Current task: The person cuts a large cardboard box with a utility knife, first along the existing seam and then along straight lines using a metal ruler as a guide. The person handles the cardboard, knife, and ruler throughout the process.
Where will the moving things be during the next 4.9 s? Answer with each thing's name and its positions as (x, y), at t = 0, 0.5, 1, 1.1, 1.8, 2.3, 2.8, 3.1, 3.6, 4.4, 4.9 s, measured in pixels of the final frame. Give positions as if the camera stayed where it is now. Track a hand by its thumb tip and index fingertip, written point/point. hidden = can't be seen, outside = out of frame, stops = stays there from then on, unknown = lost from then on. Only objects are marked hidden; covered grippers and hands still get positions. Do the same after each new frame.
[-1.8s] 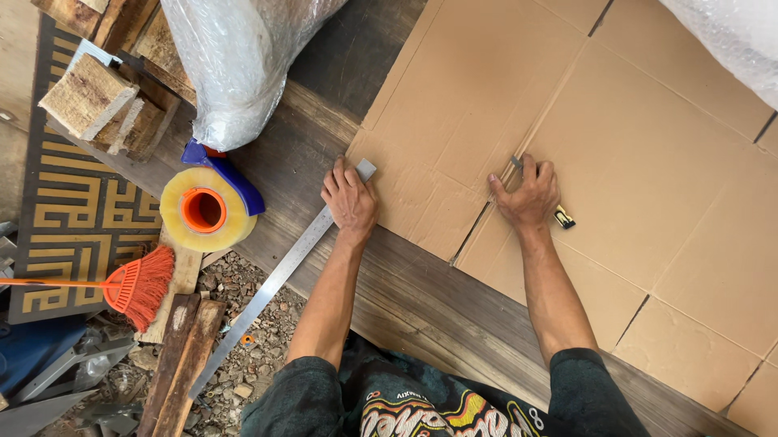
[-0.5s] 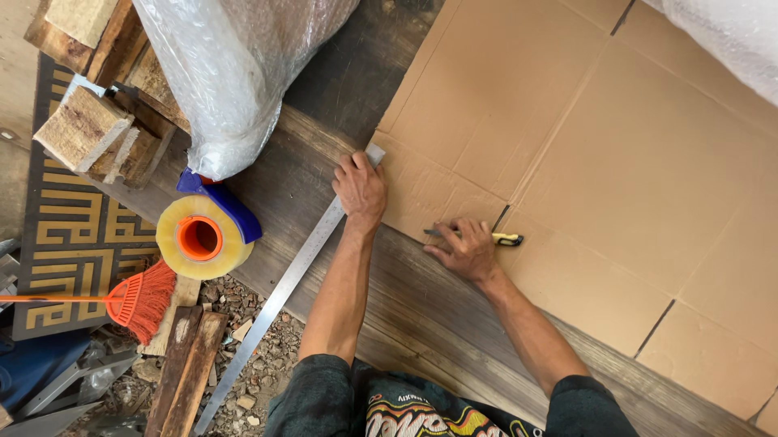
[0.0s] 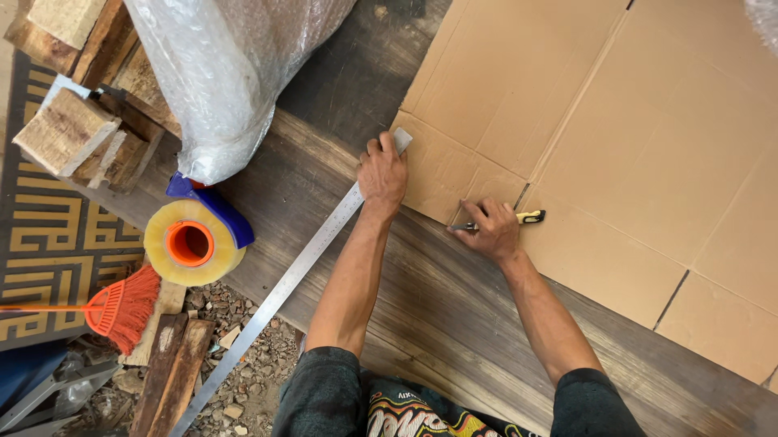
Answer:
large flattened cardboard box: (660, 140) (629, 157) (588, 160) stops
long metal ruler: (284, 288) (268, 309) (264, 318) (262, 319) (254, 319) (252, 323) (249, 344) (257, 328) (245, 363) (268, 360) (273, 348)
yellow and black utility knife: (497, 222) (460, 235) (415, 239) (417, 238) (408, 228) (397, 227) (366, 222) (361, 221) stops
left hand: (405, 156)/(386, 146) (377, 186)/(356, 178) (345, 209)/(318, 204) (336, 217)/(310, 212) (335, 215)/(310, 214) (335, 212)/(310, 210) (331, 216)/(314, 216) (331, 223)/(310, 221) (323, 241)/(306, 241) (314, 253)/(305, 241) (319, 252)/(309, 244)
right hand: (449, 228)/(463, 203) (414, 243)/(427, 216) (381, 230)/(387, 221) (381, 228)/(387, 220) (376, 219)/(385, 215) (359, 218)/(364, 200) (330, 215)/(326, 208) (325, 214)/(327, 210) (316, 221)/(327, 212) (315, 221)/(329, 212) (316, 214)/(330, 210)

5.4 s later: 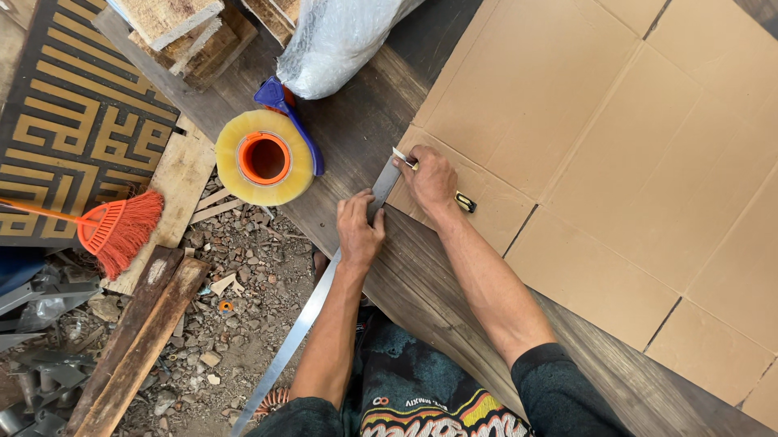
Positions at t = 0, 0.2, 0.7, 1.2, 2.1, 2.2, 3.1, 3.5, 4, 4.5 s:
long metal ruler: (315, 302) (316, 303) (321, 292) (319, 299) (323, 292) (322, 290) (327, 278) (324, 281) stops

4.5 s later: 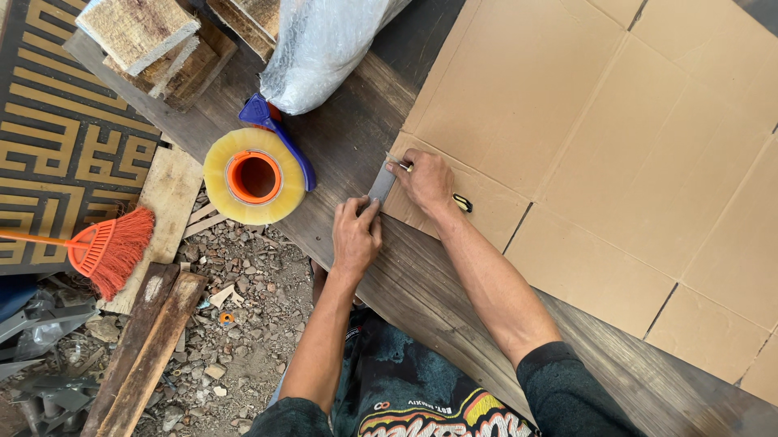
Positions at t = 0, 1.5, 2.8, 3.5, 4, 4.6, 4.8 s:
long metal ruler: (326, 297) (331, 287) (332, 284) stops
yellow and black utility knife: (432, 185) (426, 173) (426, 165) stops
left hand: (377, 219)/(378, 202) (375, 198)/(385, 186) (360, 214)/(383, 186) (360, 214)/(383, 188) (360, 213)/(384, 187) (364, 204)/(387, 188) (362, 198)/(385, 188)
right hand: (392, 168)/(404, 167) (422, 178)/(416, 161) (386, 180)/(412, 144) stops

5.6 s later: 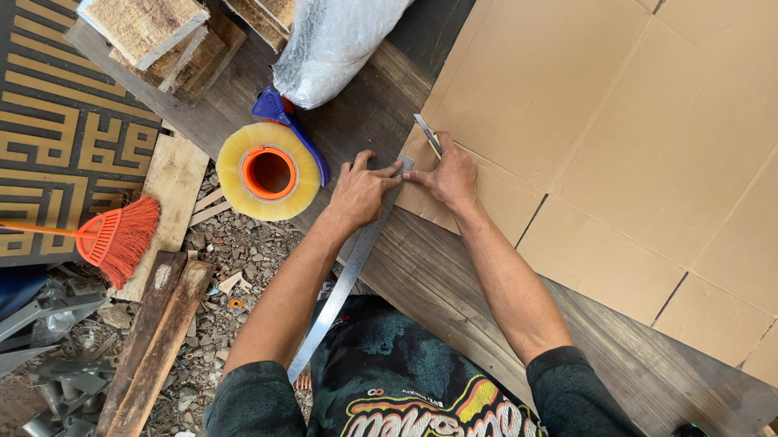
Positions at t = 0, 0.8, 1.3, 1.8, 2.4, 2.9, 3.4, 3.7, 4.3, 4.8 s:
yellow and black utility knife: (442, 153) (441, 152) (441, 152) (441, 153) (440, 152) (440, 152) (441, 152) (442, 151) (450, 168) (457, 181)
left hand: (372, 201)/(398, 183) (378, 200)/(396, 182) (380, 206)/(392, 176) (378, 199)/(393, 178) (377, 204)/(392, 178) (378, 206)/(392, 178) (381, 198)/(394, 179) (387, 194)/(396, 178) (395, 196)/(397, 180) (394, 193)/(396, 182)
right hand: (405, 174)/(432, 138) (405, 175)/(430, 141) (405, 175)/(431, 141) (406, 176)/(432, 141) (409, 176)/(431, 143) (409, 175)/(431, 141) (407, 176)/(432, 144) (408, 175)/(431, 144) (423, 161)/(430, 158) (428, 170)/(435, 173)

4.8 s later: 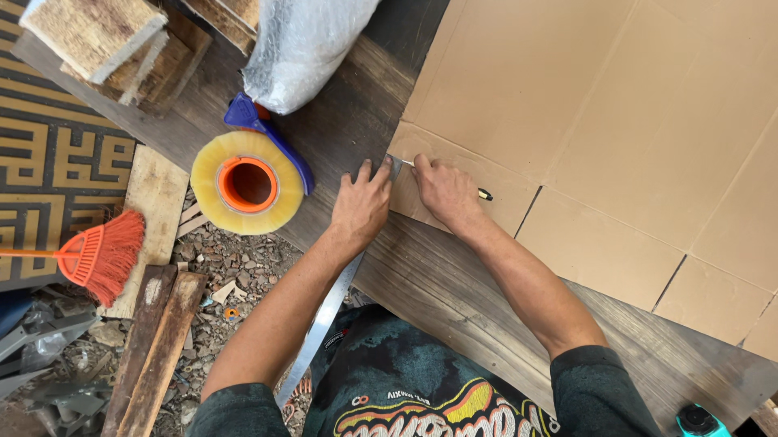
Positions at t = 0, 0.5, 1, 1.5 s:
yellow and black utility knife: (447, 180) (447, 174) (453, 175) (464, 179)
right hand: (417, 170)/(424, 173) (420, 172)/(427, 173) (431, 175)/(434, 175) (439, 178)/(445, 180)

